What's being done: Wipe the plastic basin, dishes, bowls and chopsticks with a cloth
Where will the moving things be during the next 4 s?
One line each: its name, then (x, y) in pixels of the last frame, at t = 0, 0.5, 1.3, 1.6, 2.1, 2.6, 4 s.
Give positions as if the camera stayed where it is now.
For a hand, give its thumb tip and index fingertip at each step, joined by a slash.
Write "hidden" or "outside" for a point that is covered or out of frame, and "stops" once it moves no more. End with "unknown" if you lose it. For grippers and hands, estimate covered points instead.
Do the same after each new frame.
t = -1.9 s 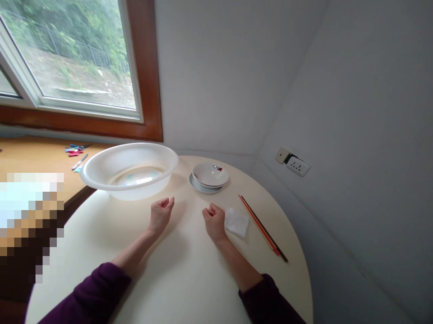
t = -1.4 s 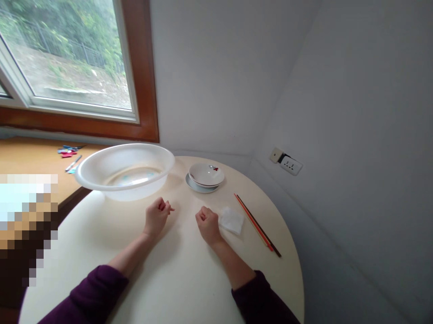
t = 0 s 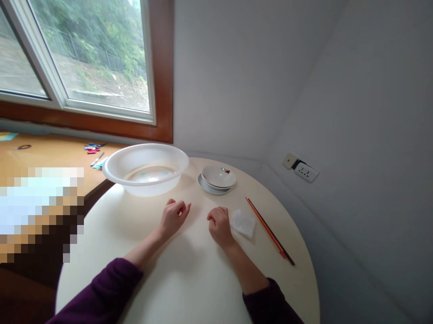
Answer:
right hand: (214, 218)/(209, 222) (215, 207)/(210, 195) (211, 187)/(210, 185) (210, 188)/(209, 187) (207, 189)/(207, 187) (208, 190)/(207, 187) (211, 190)/(211, 185)

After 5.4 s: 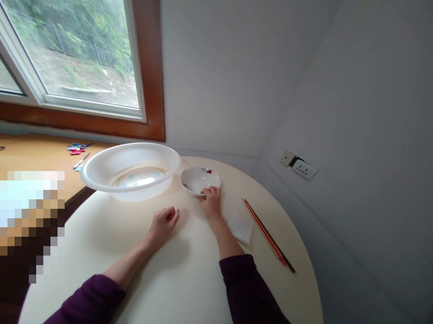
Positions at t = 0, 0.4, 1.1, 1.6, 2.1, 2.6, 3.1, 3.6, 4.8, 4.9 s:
stacked white bowls with red pattern: (201, 181) (201, 181) (200, 181) (201, 177) (220, 172) (235, 177) stops
left hand: (178, 210)/(168, 221) (178, 210)/(168, 221) (178, 210)/(168, 221) (178, 210)/(168, 221) (178, 210)/(168, 221) (178, 210)/(168, 221) (200, 208)/(201, 193) (202, 207)/(204, 195) unknown
right hand: (197, 195)/(200, 195) (197, 195)/(197, 192) (197, 194)/(197, 195) (199, 193)/(197, 193) (215, 187)/(214, 187) (227, 186)/(227, 188) (227, 187)/(227, 189) (227, 187)/(227, 189) stops

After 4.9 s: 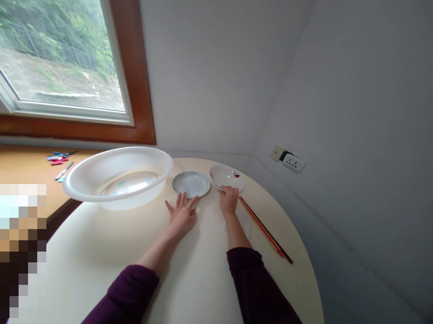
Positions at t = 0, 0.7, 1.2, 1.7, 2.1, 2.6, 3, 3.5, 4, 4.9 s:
bunch of red and brown chopsticks: (265, 229) (265, 229) (265, 229) (265, 229) (265, 229) (265, 229) (265, 229) (265, 229) (262, 226) (271, 222)
right hand: (222, 189)/(219, 188) (222, 190)/(219, 189) (222, 190)/(220, 186) (220, 189)/(218, 185) (220, 189)/(219, 187) (222, 189)/(221, 185) (221, 185)/(221, 181) (265, 212)/(267, 211) (265, 231)/(266, 232) (270, 225)/(271, 227)

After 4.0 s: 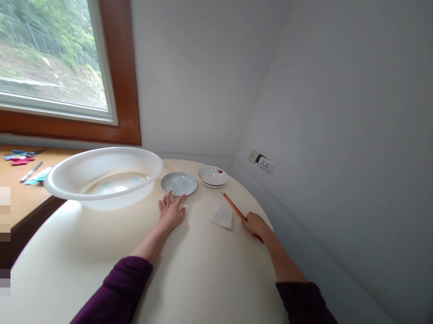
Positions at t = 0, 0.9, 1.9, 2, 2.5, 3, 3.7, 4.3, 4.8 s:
bunch of red and brown chopsticks: (242, 217) (249, 213) (217, 174) (216, 175) stops
small white cloth: (222, 216) (222, 216) (222, 216) (222, 216) (222, 216) (222, 216) (222, 216) (222, 224) (227, 186)
left hand: (183, 208)/(184, 195) (182, 207)/(184, 195) (183, 206)/(180, 192) (183, 207)/(180, 192) (184, 206)/(180, 192) (184, 206)/(180, 192) (185, 208)/(184, 194) (177, 205)/(180, 197) (160, 255)/(164, 256)
right hand: (244, 221)/(246, 222) (249, 216)/(249, 218) (215, 176)/(217, 173) (215, 177)/(216, 174) (212, 179)/(216, 175) (211, 176)/(215, 176) (216, 171)/(218, 168) (229, 235)/(223, 229) (231, 192)/(230, 187)

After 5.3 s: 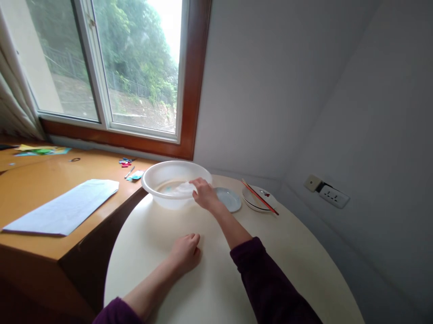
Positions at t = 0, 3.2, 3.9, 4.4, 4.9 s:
right hand: (196, 190)/(190, 182) (247, 252)/(241, 251) (247, 252)/(242, 251) (260, 245)/(254, 245) (248, 265)/(244, 238)

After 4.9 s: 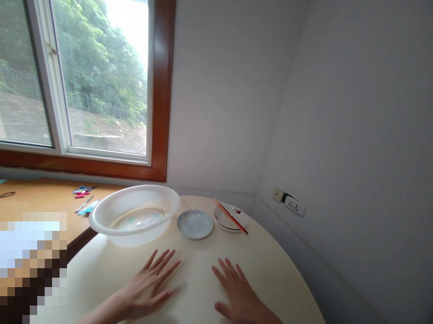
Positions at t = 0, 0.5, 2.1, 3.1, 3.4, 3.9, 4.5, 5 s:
translucent white plastic basin: (135, 215) (135, 215) (124, 222) (179, 268) (206, 290) (212, 278) (206, 273) (208, 278)
small white cloth: hidden hidden (133, 237) (133, 237) (189, 294) (180, 256) (229, 222) (200, 296)
left hand: (171, 293)/(183, 261) (170, 299)/(183, 270) (86, 238)/(93, 220) unknown
right hand: (217, 306)/(212, 269) (215, 301)/(207, 275) (211, 305)/(207, 276) (233, 290)/(225, 292) outside/(190, 316) (188, 287)/(177, 267) (233, 239)/(227, 221) (202, 311)/(198, 299)

